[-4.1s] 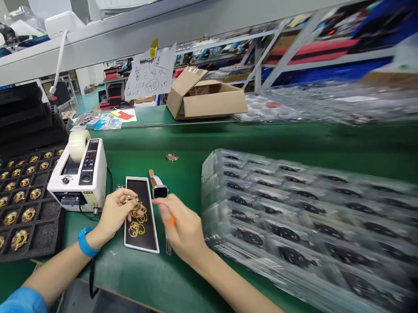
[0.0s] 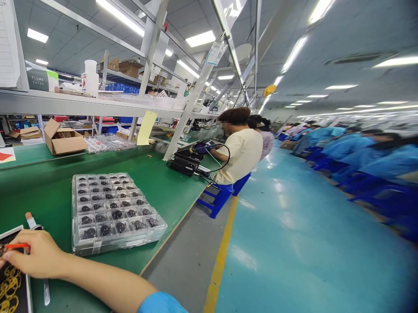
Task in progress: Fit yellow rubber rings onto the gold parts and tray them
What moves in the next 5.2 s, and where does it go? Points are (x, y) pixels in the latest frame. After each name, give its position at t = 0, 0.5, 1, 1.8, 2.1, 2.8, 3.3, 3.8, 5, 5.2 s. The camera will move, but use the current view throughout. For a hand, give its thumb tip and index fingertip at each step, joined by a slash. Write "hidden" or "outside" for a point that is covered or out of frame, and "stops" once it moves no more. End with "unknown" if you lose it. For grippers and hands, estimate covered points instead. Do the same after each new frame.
orange plastic stick: (16, 246) (16, 248) (31, 238) (41, 239) (40, 240) (35, 243) (36, 271) (37, 255) (33, 261) (32, 263)
gold watch case: hidden hidden (5, 252) (9, 257) (10, 258) (8, 262) outside (5, 264) (4, 269) (4, 269)
dark round watch insert: hidden hidden (11, 242) (13, 255) (14, 255) (10, 255) (1, 259) (6, 258) hidden hidden
right hand: (1, 259)/(3, 257) (1, 261)/(6, 258) (14, 244)/(15, 251) (18, 251)/(20, 256) (18, 251)/(20, 258) (15, 255)/(22, 251) (20, 258)/(13, 261) (16, 253)/(12, 256) (14, 261)/(8, 264) (13, 262)/(7, 265)

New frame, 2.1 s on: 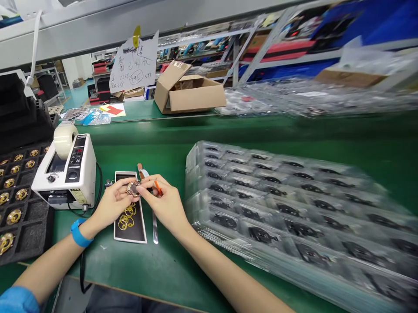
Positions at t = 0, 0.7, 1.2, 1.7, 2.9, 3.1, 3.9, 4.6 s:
orange plastic stick: (157, 188) (151, 188) (155, 212) (156, 199) stops
gold watch case: (132, 189) (129, 190) (123, 187) (130, 191) (128, 194) (128, 193) (129, 194) (130, 198)
dark round watch insert: (135, 188) (131, 186) (124, 185) (130, 187) hidden hidden hidden (130, 197)
left hand: (141, 196)/(138, 181) (136, 189)/(132, 184) (128, 188)/(126, 191) (138, 191)/(130, 187) (132, 195)/(133, 188) (132, 195)/(133, 188) (134, 196)/(135, 189) (134, 196)/(131, 195)
right hand: (138, 187)/(138, 192) (134, 188)/(139, 188) (143, 194)/(136, 192) (138, 188)/(134, 188) (135, 192)/(131, 192) stops

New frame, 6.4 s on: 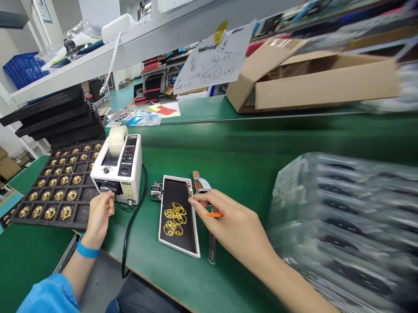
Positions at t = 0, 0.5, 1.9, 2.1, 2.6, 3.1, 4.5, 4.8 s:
orange plastic stick: (213, 215) (214, 212) (221, 202) (221, 202) (221, 202) (219, 202) (190, 155) (206, 137)
gold watch case: (190, 190) (189, 190) (188, 197) (187, 197) (186, 198) (186, 198) hidden (190, 151)
gold watch case: (72, 196) (72, 196) (72, 196) (72, 196) (72, 196) (72, 196) (72, 196) (77, 179)
piece of clear tape: (110, 192) (107, 191) (187, 195) (187, 195) (186, 196) (186, 196) hidden hidden
left hand: (112, 191)/(112, 198) (105, 187)/(107, 195) (191, 194)/(180, 203) (189, 193)/(178, 202) (189, 194)/(180, 204) (186, 194)/(177, 203) (78, 178)/(79, 181) (81, 180)/(79, 180)
right hand: (192, 200)/(193, 205) (193, 199)/(193, 203) (196, 195)/(196, 204) (195, 195)/(194, 204) (194, 195)/(195, 204) (193, 194)/(194, 203) (192, 161)/(195, 168) (204, 143)/(202, 146)

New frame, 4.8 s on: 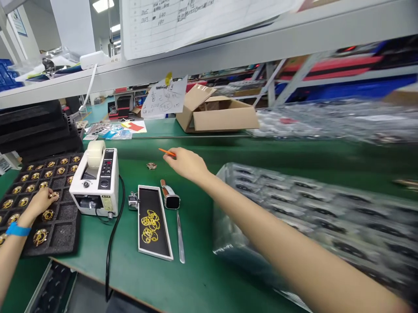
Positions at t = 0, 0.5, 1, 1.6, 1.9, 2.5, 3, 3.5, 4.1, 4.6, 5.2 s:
orange plastic stick: (168, 153) (198, 196) (185, 213) (184, 237) (189, 227) (202, 231) (209, 229) (168, 215) (183, 213) (179, 217) (168, 215)
gold watch case: (54, 196) (140, 207) (149, 200) (149, 202) (155, 207) (152, 209) (150, 212) (152, 210) (155, 209) (153, 206) (144, 198)
yellow ring: hidden hidden (149, 200) (149, 202) (155, 207) (152, 209) (150, 211) (152, 210) (156, 211) (156, 211) hidden
left hand: (58, 196)/(55, 196) (135, 200)/(127, 200) (148, 201)/(148, 191) (151, 201)/(152, 191) (161, 209)/(157, 196) (161, 217)/(156, 201) (162, 214)/(155, 208) (162, 221)/(159, 202) (157, 221)/(161, 203) (155, 212)/(158, 198) (148, 199)/(147, 192)
right hand: (167, 157)/(166, 160) (198, 177)/(177, 195) (166, 207)/(160, 209) (168, 225)/(155, 220) (173, 217)/(160, 208) (179, 217)/(170, 215) (187, 214)/(175, 211) (162, 211)/(157, 211) (163, 215)/(166, 222) (159, 218)/(163, 224) (166, 218)/(165, 223)

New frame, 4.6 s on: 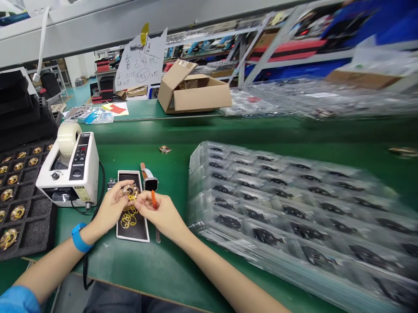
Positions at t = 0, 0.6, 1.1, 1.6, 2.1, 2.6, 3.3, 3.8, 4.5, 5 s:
orange plastic stick: (153, 200) (145, 198) (276, 180) (275, 231) (155, 184) (158, 189) (153, 192) (149, 189) (151, 208) (149, 208)
gold watch case: (130, 191) (120, 185) (120, 186) (126, 190) (130, 191) (132, 191) (132, 191) (129, 192) (126, 194) (129, 198)
dark round watch insert: hidden hidden hidden (271, 215) (133, 190) (134, 191) (132, 191) (131, 188) (128, 190) hidden
left hand: (131, 198)/(134, 183) (124, 186)/(124, 178) (128, 191)/(122, 179) (128, 195)/(129, 181) (135, 197)/(136, 181) (137, 198)/(138, 183) (139, 196)/(136, 184) (134, 190)/(130, 187) (135, 194)/(127, 193) (137, 197)/(132, 190)
right hand: (135, 203)/(139, 209) (143, 201)/(142, 207) (254, 181)/(265, 190) (251, 220)/(244, 213) (135, 188)/(137, 193) (138, 189)/(137, 195) (137, 188)/(136, 194) (134, 190)/(137, 190) (137, 195)/(130, 193) (137, 195)/(129, 195)

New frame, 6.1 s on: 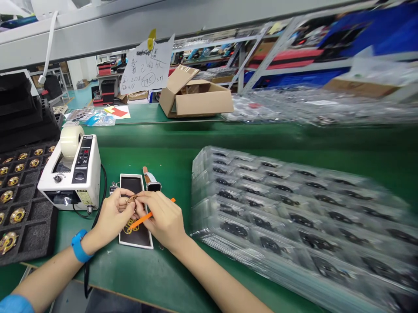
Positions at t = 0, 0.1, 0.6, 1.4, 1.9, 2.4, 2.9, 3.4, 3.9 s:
orange plastic stick: (152, 214) (146, 217) (157, 216) (158, 201) (165, 198) (161, 206) (162, 194) (159, 198) (160, 198)
gold watch case: (133, 202) (132, 203) (131, 208) (131, 199) (139, 193) (140, 189) (136, 193) (134, 201) (135, 200)
dark round watch insert: hidden hidden (131, 207) (131, 198) hidden hidden hidden hidden hidden
piece of clear tape: hidden hidden hidden hidden hidden (65, 203) (114, 192) (133, 201) (134, 200)
left hand: (140, 204)/(134, 198) (139, 203)/(130, 199) (137, 204)/(132, 203) (136, 198)/(136, 201) (129, 207)/(137, 195) (63, 200)/(65, 208) (109, 187)/(104, 201) (132, 198)/(127, 209) (133, 199)/(128, 209)
right hand: (139, 201)/(136, 203) (139, 200)/(139, 199) (138, 204)/(138, 209) (138, 194)/(146, 210) (140, 194)/(144, 205) (143, 196)/(144, 204) (144, 192)/(146, 199) (141, 199)/(142, 205) (140, 199)/(144, 206)

